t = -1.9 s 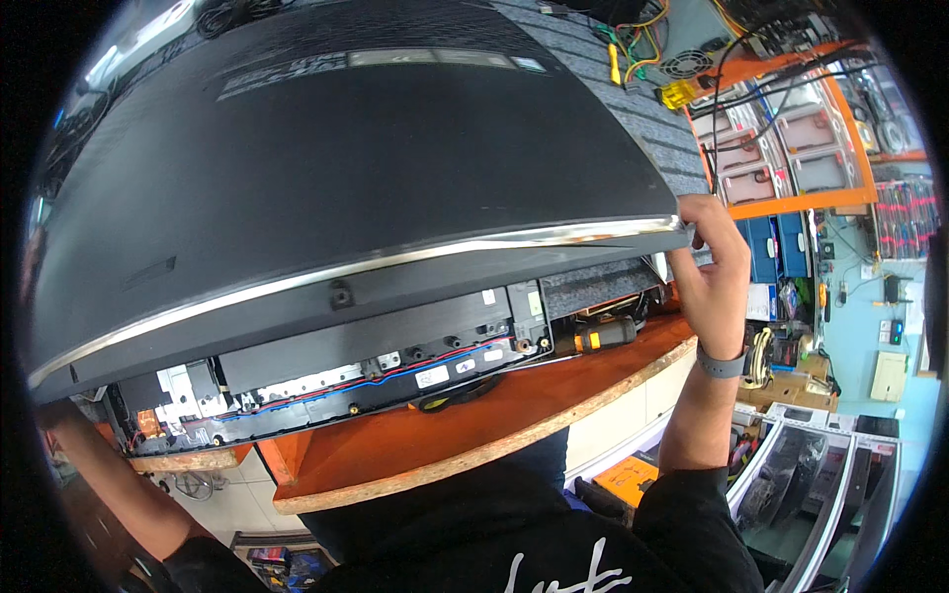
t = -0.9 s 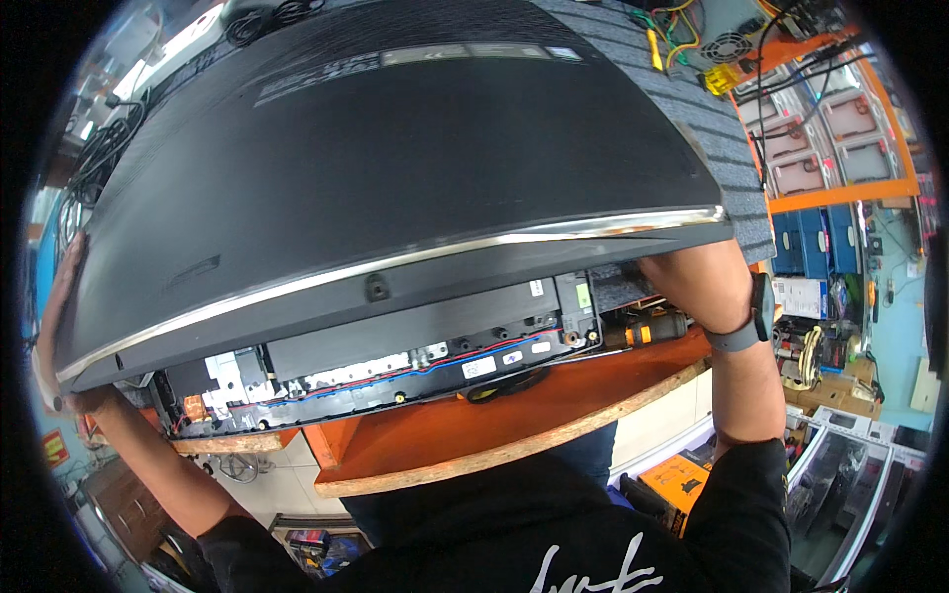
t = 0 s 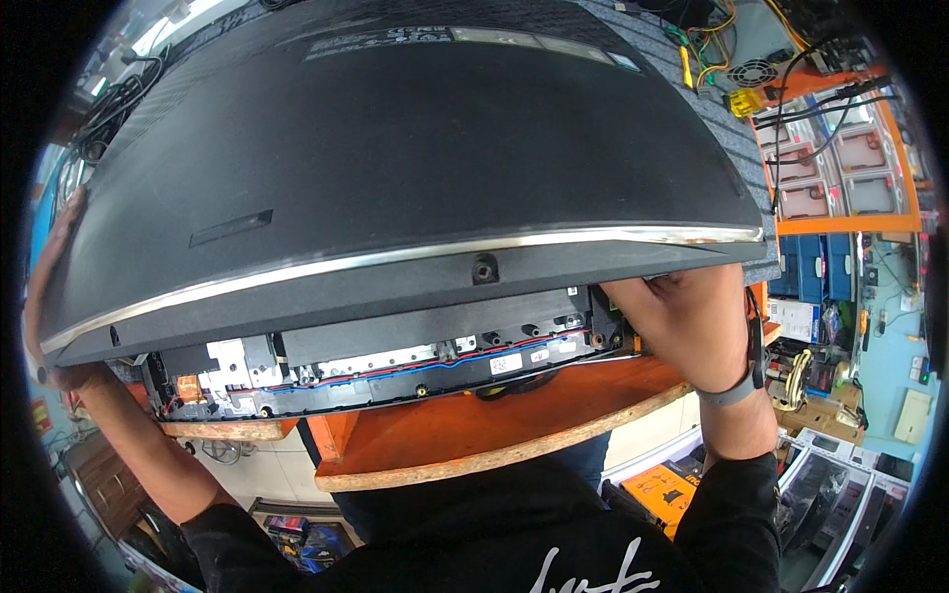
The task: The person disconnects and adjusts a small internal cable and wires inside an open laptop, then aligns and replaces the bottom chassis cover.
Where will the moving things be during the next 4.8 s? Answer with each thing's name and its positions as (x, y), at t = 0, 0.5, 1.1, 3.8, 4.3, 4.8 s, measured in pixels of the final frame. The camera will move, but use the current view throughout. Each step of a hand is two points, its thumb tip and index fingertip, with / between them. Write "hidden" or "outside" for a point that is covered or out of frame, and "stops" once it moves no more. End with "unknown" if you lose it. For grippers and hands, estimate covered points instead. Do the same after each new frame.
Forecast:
black laptop bottom cover: (430, 142) (422, 138) (419, 141) hidden hidden (388, 139)
right hand: (601, 265)/(605, 242) (597, 263)/(602, 242) (630, 255)/(621, 222) (608, 235)/(604, 213) (601, 237)/(598, 213) (672, 246)/(669, 231)

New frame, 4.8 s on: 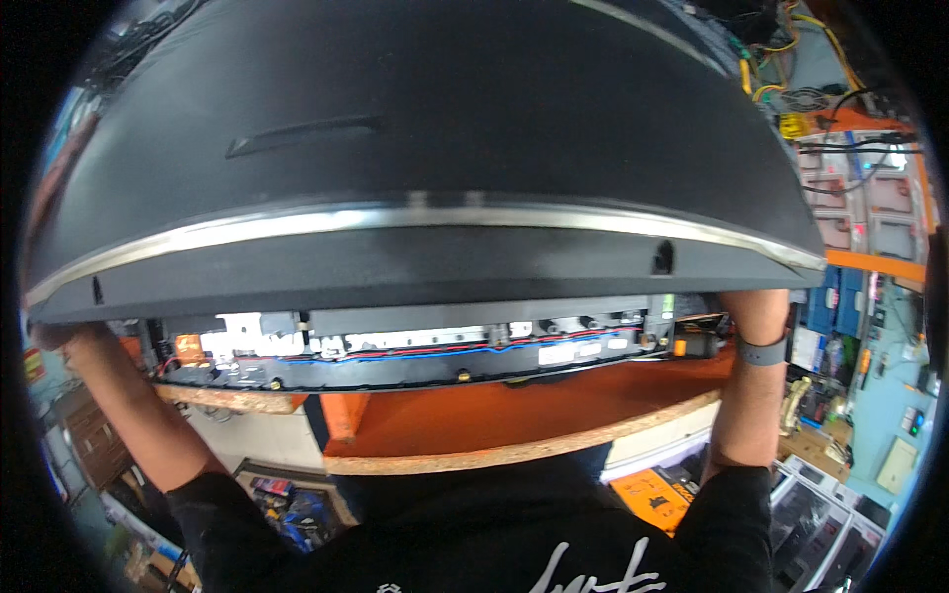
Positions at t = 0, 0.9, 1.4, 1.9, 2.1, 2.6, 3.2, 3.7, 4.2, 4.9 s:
black laptop bottom cover: (445, 96) (365, 81) (391, 54) (423, 27) (437, 15) (463, 14) (469, 20) (472, 27) (471, 29) (477, 35)
right hand: (712, 253)/(711, 238) (718, 194)/(695, 162) (730, 198)/(713, 165) (694, 147)/(676, 114) (674, 189)/(679, 144) (645, 180)/(625, 150) (630, 189)/(638, 152) (636, 195)/(632, 164) (634, 203)/(645, 164) (631, 205)/(647, 163)

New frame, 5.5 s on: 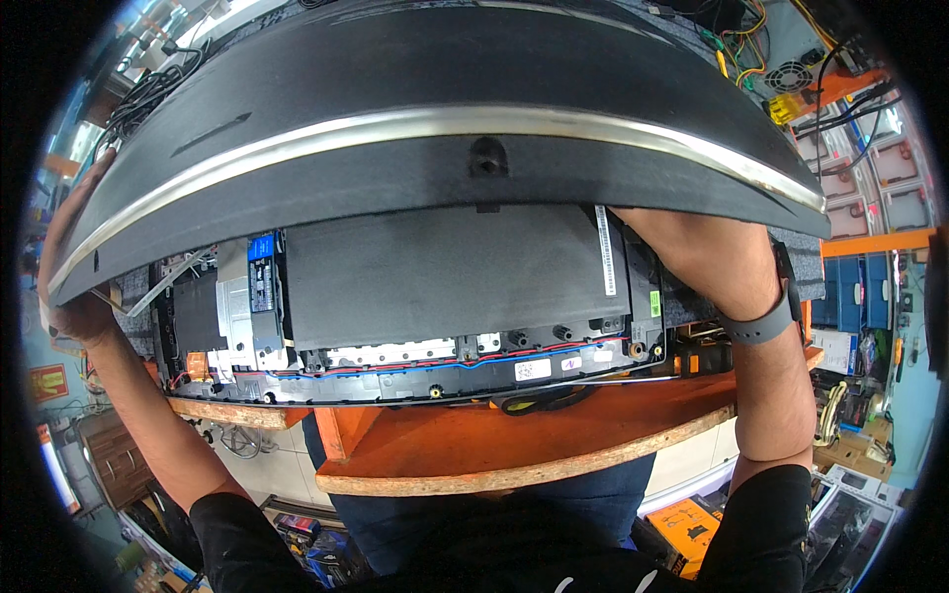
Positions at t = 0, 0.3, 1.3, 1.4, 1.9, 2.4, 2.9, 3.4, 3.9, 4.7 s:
black laptop bottom cover: (452, 74) (453, 76) (450, 97) (446, 101) (453, 78) (486, 81) (477, 84) (450, 120) stops
left hand: (57, 318)/(95, 177) (58, 320)/(94, 179) (64, 338)/(95, 182) (62, 344)/(93, 183) (65, 339)/(99, 190) (55, 322)/(96, 181) (57, 332)/(94, 186) (61, 334)/(96, 184) unknown
right hand: (607, 213)/(619, 169) (611, 213)/(622, 169) (621, 221)/(623, 195) (623, 222)/(625, 195) (718, 190)/(713, 125) (708, 197)/(703, 147) (711, 204)/(709, 136) (673, 232)/(680, 174) (635, 259)/(633, 226) (635, 235)/(635, 219)

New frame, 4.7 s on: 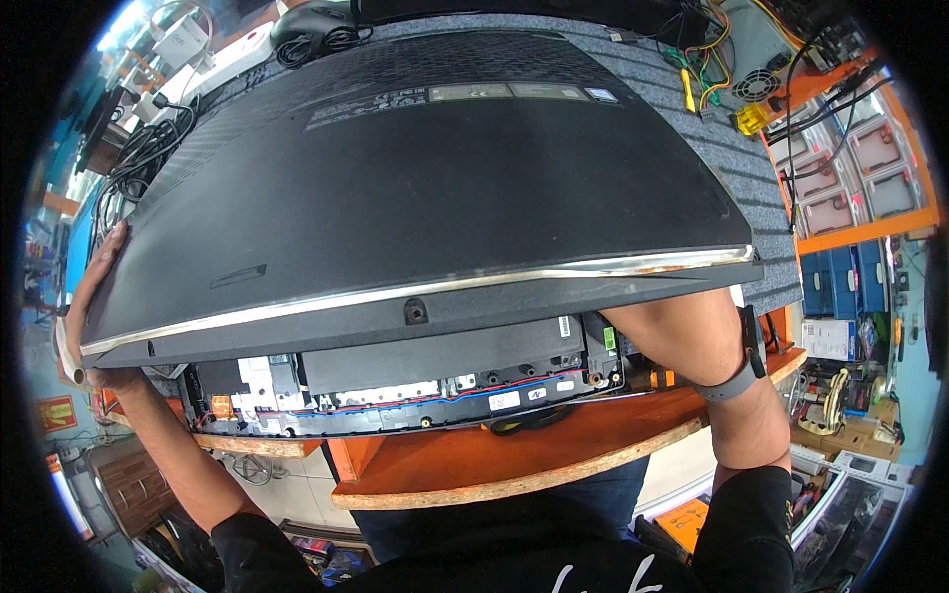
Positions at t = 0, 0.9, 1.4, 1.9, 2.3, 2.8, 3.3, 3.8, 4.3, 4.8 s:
right hand: (588, 280)/(590, 264) (611, 276)/(606, 250) (619, 265)/(613, 237) (607, 262)/(601, 233) (620, 272)/(616, 241) (620, 275)/(614, 232) (609, 308)/(601, 258) (612, 298)/(602, 248) (606, 280)/(597, 246) (602, 268)/(590, 236)

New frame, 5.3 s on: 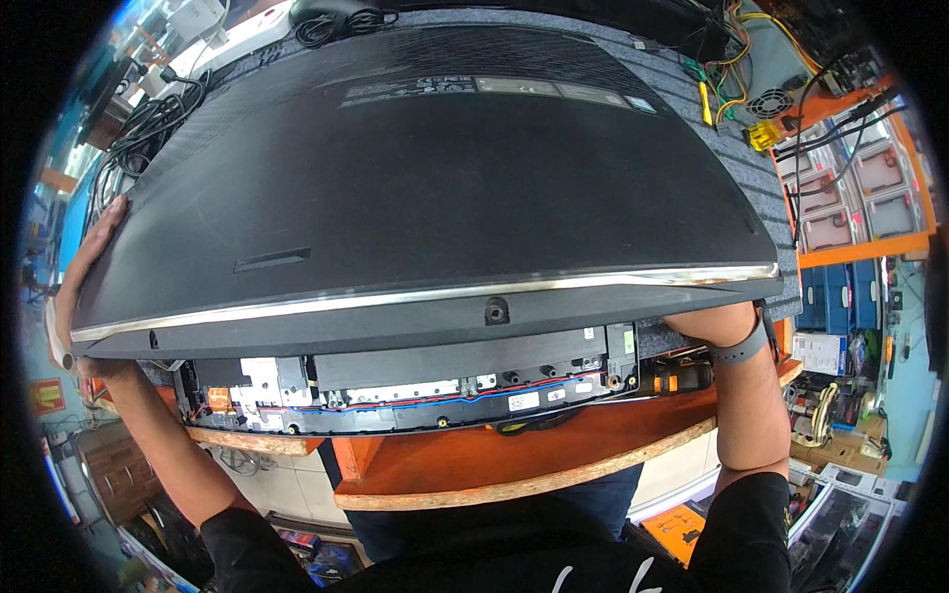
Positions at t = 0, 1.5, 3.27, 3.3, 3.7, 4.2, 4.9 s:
black laptop bottom cover: (451, 173) (491, 149) outside outside (398, 19) (406, 23) (401, 27)
white flat ribbon cable: hidden hidden (762, 106) (753, 100) (678, 102) (677, 131) (700, 154)
left hand: (92, 386)/(108, 222) (69, 356)/(102, 211) unknown
right hand: (634, 287)/(627, 252) (688, 217)/(688, 189) (779, 210)/(744, 181) (776, 200)/(737, 171) (713, 166)/(675, 154) (720, 211)/(693, 146) (743, 313)/(737, 228)

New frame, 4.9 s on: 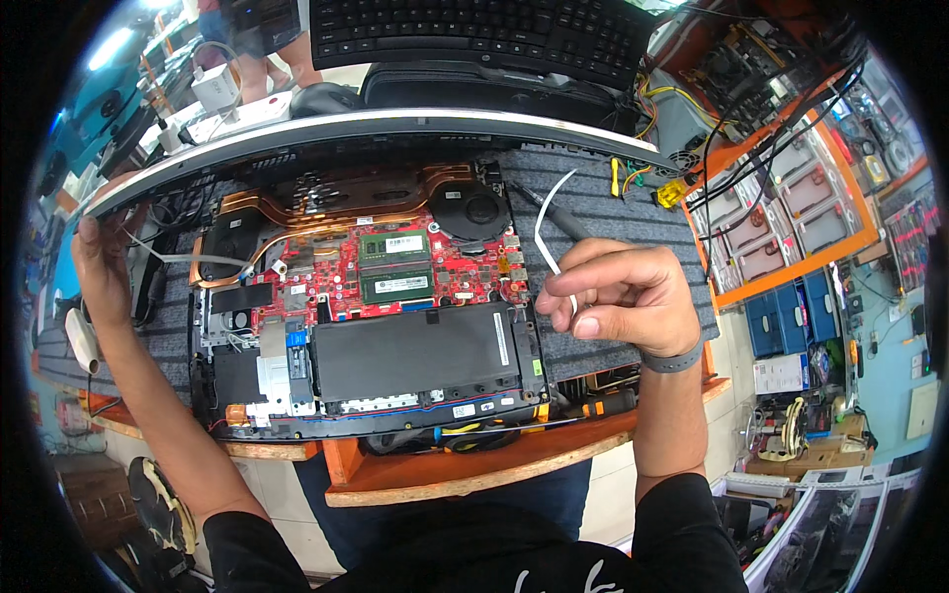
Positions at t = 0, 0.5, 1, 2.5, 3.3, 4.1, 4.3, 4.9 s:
black laptop bottom cover: (378, 139) (379, 140) hidden (377, 138) (344, 132) (318, 131) stops
white flat ribbon cable: (540, 243) (535, 242) (525, 239) (536, 219) hidden (573, 242) (567, 241) (568, 210)
right hand: (580, 327)/(561, 280) (569, 310)/(558, 285) (559, 305)/(539, 282) (544, 265)/(530, 239) (544, 253)/(531, 240) (584, 234)/(562, 224) (574, 249)/(562, 223) (562, 253)/(558, 238)

